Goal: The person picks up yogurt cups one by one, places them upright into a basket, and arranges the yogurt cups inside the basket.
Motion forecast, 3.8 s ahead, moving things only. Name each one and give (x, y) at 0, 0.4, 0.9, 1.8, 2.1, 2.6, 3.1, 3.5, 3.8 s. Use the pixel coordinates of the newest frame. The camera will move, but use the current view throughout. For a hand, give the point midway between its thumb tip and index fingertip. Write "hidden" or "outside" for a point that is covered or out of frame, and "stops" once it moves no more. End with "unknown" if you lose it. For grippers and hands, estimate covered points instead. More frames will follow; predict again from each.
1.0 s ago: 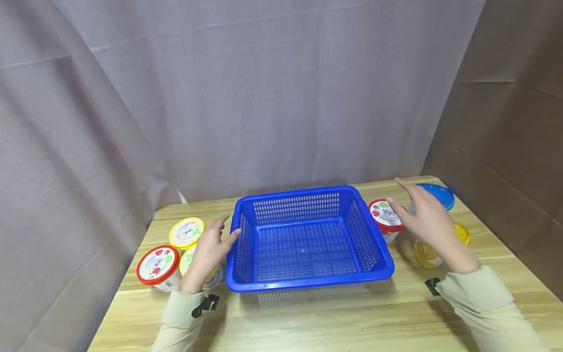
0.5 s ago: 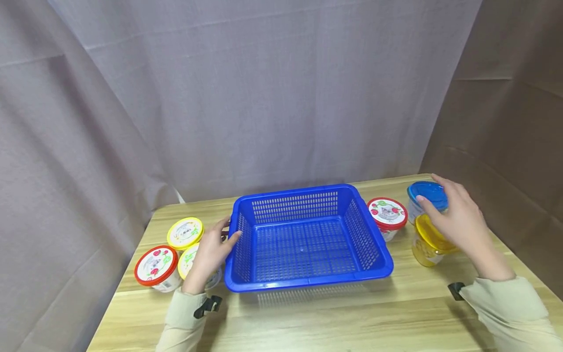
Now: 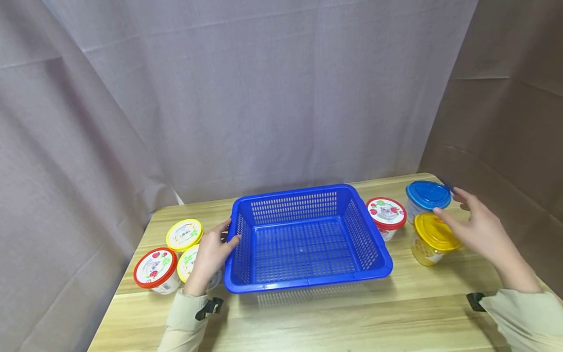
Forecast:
yogurt cup with yellow triangular lid: (435, 238) (435, 238) (435, 237) (434, 237) (435, 237) (437, 226) (422, 207) (411, 195) (395, 186)
right hand: (453, 199) (452, 216) (452, 223) (450, 228) (451, 227) (457, 217) (443, 199) (429, 186) (414, 178)

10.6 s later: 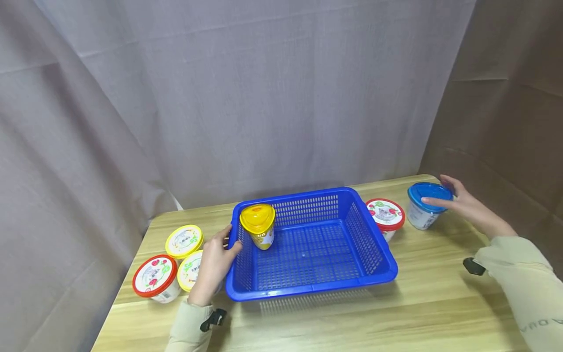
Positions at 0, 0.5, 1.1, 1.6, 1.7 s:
yogurt cup with blue triangular lid: (428, 204) (428, 204) (434, 198) (423, 170) (412, 165)
right hand: (443, 186) (445, 194) (453, 187) (441, 161) (430, 157)

